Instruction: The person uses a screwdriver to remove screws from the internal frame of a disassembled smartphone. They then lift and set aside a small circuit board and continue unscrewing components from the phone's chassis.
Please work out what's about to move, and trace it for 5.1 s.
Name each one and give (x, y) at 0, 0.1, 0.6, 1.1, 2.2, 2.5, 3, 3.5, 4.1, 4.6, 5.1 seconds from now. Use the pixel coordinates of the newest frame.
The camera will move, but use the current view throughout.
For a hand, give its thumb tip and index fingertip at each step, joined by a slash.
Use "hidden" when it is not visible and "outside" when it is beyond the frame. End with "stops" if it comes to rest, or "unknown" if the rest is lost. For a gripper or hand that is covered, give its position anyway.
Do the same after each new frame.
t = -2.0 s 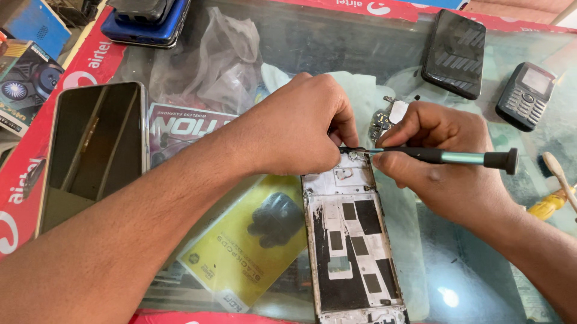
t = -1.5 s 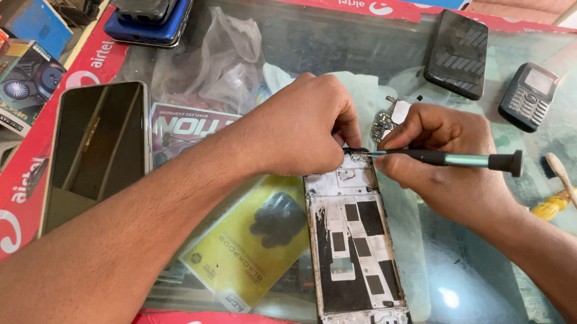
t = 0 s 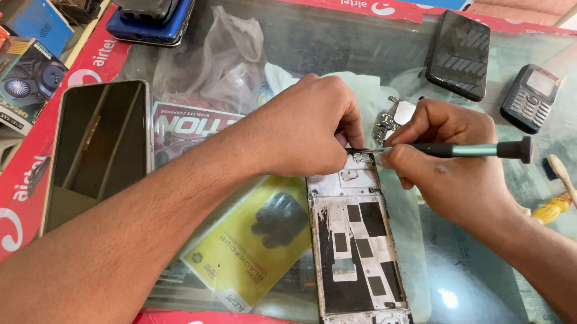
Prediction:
black and teal precision screwdriver: (446, 150) (451, 149) (454, 152) (449, 148) (447, 154) (454, 154) (449, 156) (454, 151) (447, 155) (432, 172) (452, 156)

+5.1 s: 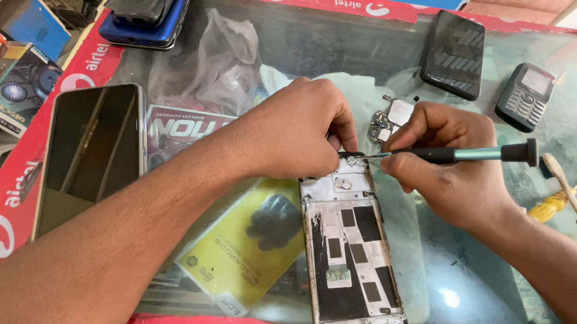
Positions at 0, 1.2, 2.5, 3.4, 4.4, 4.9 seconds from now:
black and teal precision screwdriver: (449, 156) (426, 157) (419, 164) (430, 161) (423, 160) (428, 159)
disassembled smartphone chassis: (351, 246) (341, 249) (340, 253) (341, 253) (339, 253) (344, 251)
left hand: (322, 154)/(345, 150) (319, 162)/(337, 154) (320, 166)/(338, 157) (322, 167)/(340, 156) (317, 155)/(343, 155) (321, 152)/(343, 152)
right hand: (389, 160)/(398, 156) (373, 165)/(387, 160) (369, 173)/(382, 165) (374, 172)/(386, 166) (369, 166)/(382, 162) (371, 167)/(385, 160)

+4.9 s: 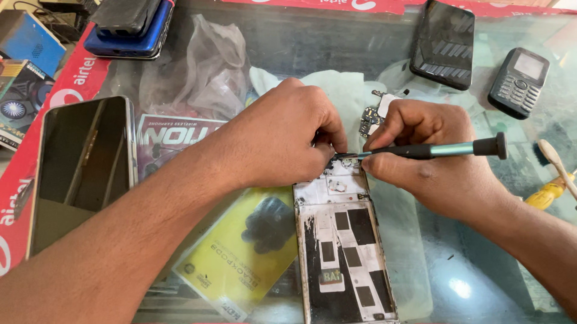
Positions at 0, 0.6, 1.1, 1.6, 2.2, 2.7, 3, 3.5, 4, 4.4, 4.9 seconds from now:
black and teal precision screwdriver: (425, 151) (429, 149) (444, 143) (424, 141) (432, 139) (429, 148) (423, 153) (421, 150) (428, 155) (423, 165) (444, 159)
disassembled smartphone chassis: (344, 248) (346, 249) (350, 246) (351, 231) (360, 236) (364, 242) (360, 245) (360, 245) (364, 246) (362, 245) (369, 247)
left hand: (316, 151)/(339, 150) (314, 157)/(333, 155) (316, 153)/(333, 152) (336, 141)/(334, 138) (327, 143)/(337, 145) (324, 157)/(343, 152) (324, 159)/(338, 152) (325, 160)/(337, 154) (325, 159)/(337, 154) (324, 159)/(338, 153) (330, 160)/(343, 154)
right hand: (368, 162)/(382, 155) (380, 162)/(389, 158) (385, 151)/(375, 148) (369, 153)/(372, 143) (381, 152)/(377, 142) (371, 161)/(378, 154) (364, 165)/(371, 155) (366, 162)/(376, 153) (367, 165)/(376, 153) (364, 169)/(377, 152) (380, 166)/(388, 157)

